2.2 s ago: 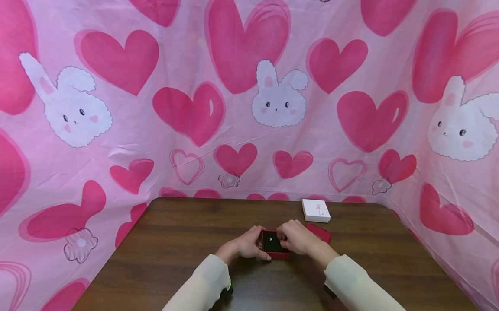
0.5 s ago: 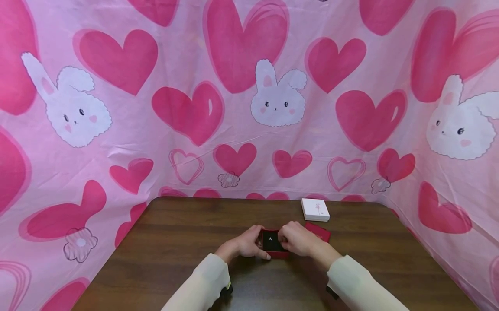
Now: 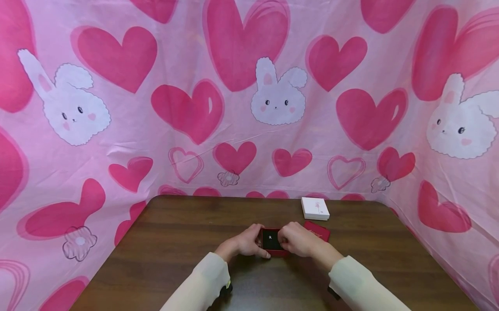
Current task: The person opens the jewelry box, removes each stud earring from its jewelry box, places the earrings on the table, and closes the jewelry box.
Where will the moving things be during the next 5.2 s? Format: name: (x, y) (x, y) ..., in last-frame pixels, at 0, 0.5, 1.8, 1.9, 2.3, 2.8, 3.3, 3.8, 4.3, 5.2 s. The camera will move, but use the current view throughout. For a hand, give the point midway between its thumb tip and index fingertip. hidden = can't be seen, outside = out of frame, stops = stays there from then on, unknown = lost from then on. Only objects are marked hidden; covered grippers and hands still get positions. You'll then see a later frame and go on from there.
right hand: (280, 250) (281, 250) (288, 252) (288, 252) (288, 253) (289, 254) (287, 260) (285, 272) (282, 276) (282, 279)

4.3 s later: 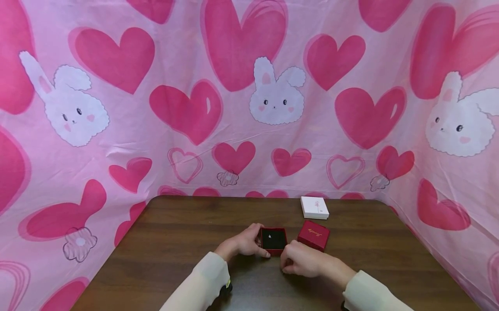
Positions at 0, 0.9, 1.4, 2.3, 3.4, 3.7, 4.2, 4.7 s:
right hand: (282, 276) (282, 278) (282, 271) (280, 258) (273, 243) stops

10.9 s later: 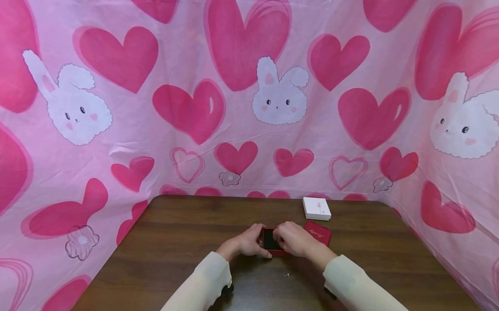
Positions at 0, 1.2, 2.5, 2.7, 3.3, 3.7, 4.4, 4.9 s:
right hand: (276, 247) (276, 251) (278, 248) (279, 248) (279, 249) (280, 251) (281, 256) (282, 258)

